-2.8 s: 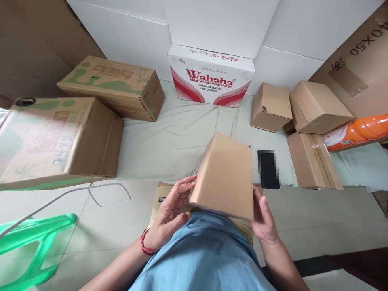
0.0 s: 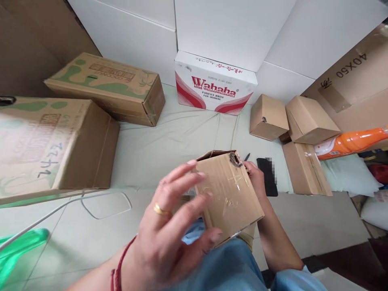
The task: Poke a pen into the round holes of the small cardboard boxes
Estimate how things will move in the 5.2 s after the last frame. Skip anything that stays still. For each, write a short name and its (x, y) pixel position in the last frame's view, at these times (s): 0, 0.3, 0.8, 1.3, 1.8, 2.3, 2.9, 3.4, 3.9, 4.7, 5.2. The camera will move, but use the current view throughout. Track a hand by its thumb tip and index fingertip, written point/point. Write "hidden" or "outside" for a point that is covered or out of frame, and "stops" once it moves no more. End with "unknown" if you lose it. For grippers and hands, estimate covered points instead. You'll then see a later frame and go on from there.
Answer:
small plain cardboard box with a corner hole: (229, 194) (218, 176) (216, 177) (214, 178) (214, 178) (213, 180) (213, 181) (212, 181) (216, 180) (227, 169) (233, 170)
black and clear pen: (247, 157) (251, 158) (258, 159) (260, 150) (259, 154) (262, 157) (266, 164) (248, 161) (285, 146) (260, 157) (260, 157)
left hand: (214, 227)/(221, 197) (267, 240)/(268, 205) (258, 219)/(259, 190) (257, 212)/(257, 186) (260, 212)/(258, 189) (259, 214)/(257, 189) (257, 215)/(257, 191) (257, 216)/(258, 191) (255, 217)/(256, 200) (266, 205)/(267, 188) (271, 203)/(273, 188)
right hand: (240, 168)/(234, 164) (247, 162)/(243, 160) (255, 160)/(256, 161) (246, 150)/(247, 148) (241, 156)/(238, 157) (250, 160)/(246, 165) (253, 162)/(249, 168) (240, 161)/(236, 160) (279, 145)/(275, 151) (258, 182)/(272, 181) (258, 183)/(269, 176)

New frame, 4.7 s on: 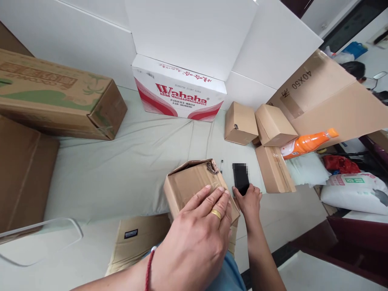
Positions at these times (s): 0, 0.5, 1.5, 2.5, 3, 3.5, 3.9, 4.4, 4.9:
small plain cardboard box with a corner hole: (195, 188) (203, 189) (193, 190) (169, 206) (146, 217) (162, 218) (248, 169) (270, 174) (267, 181)
black smartphone: (241, 178) (242, 180) (240, 200) (240, 180) (240, 184) stops
left hand: (233, 225)/(235, 205) (239, 220)/(241, 203) (226, 224)/(232, 215) (162, 242)/(191, 228) unknown
right hand: (235, 188)/(248, 185) (235, 189)/(245, 180) (223, 216)/(246, 177) (233, 187)/(245, 178) (197, 201)/(183, 202) (206, 219)/(190, 213) (268, 190)/(257, 181) (267, 192)/(271, 195) (262, 201)/(263, 206)

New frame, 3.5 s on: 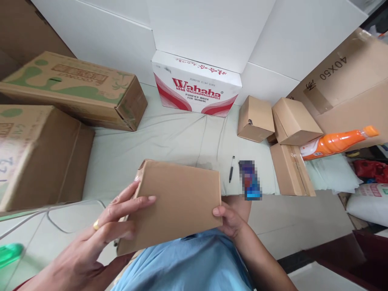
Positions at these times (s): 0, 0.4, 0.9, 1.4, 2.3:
small plain cardboard box with a corner hole: (173, 204) (261, 166) (286, 173) (282, 180) (272, 166)
left hand: (128, 229)/(152, 221) (146, 218)/(163, 203) (165, 218)/(179, 211) (165, 217)/(177, 212) unknown
right hand: (214, 211)/(200, 203) (281, 190)/(270, 179) (281, 191)/(285, 196) (274, 200)/(275, 206) (270, 200)/(266, 201)

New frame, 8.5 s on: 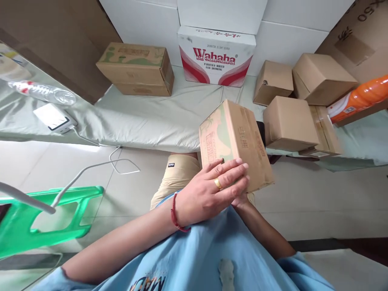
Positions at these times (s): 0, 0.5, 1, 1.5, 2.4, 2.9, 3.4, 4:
green-patterned coconut carton marked 2422: (235, 145) (224, 138) (185, 140) (176, 142) (183, 140) (185, 140) (216, 149) (248, 152)
left hand: (236, 194)/(249, 181) (207, 179)/(212, 166) (151, 170)/(160, 155) (153, 170)/(162, 158) (151, 159)/(181, 161) (157, 163)/(185, 162) (194, 184)/(196, 162) (204, 183)/(205, 156)
right hand: (230, 169)/(234, 166) (236, 169)/(228, 170) (225, 185)/(219, 170) (230, 179)/(224, 173) (232, 180)/(226, 177) (232, 179)/(226, 176) (247, 167)/(245, 152) (264, 166)/(250, 153)

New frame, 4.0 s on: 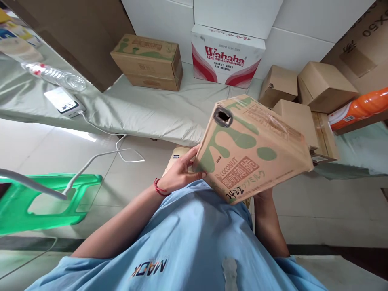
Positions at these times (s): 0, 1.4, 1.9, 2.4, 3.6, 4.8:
black and clear pen: hidden hidden (230, 77) (220, 89) (220, 90) (223, 87)
green-patterned coconut carton marked 2422: (252, 150) (209, 120) (216, 128) (212, 129) stops
left hand: (207, 175)/(209, 150) (207, 131)/(211, 129) (223, 128)/(219, 128) (221, 123)/(221, 120) stops
right hand: (265, 163)/(252, 152) (244, 130)/(247, 134) (206, 76)/(212, 78) (201, 93)/(200, 95) (202, 95)/(203, 98) (205, 88)/(206, 92)

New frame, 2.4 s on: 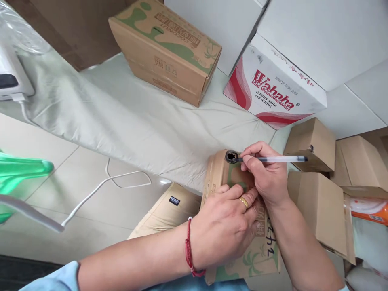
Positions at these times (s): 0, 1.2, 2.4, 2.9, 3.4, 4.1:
right hand: (243, 157)/(242, 160) (243, 159)/(243, 165) (251, 151)/(252, 159) (247, 149)/(247, 157) (239, 152)/(239, 157) (247, 149)/(247, 156)

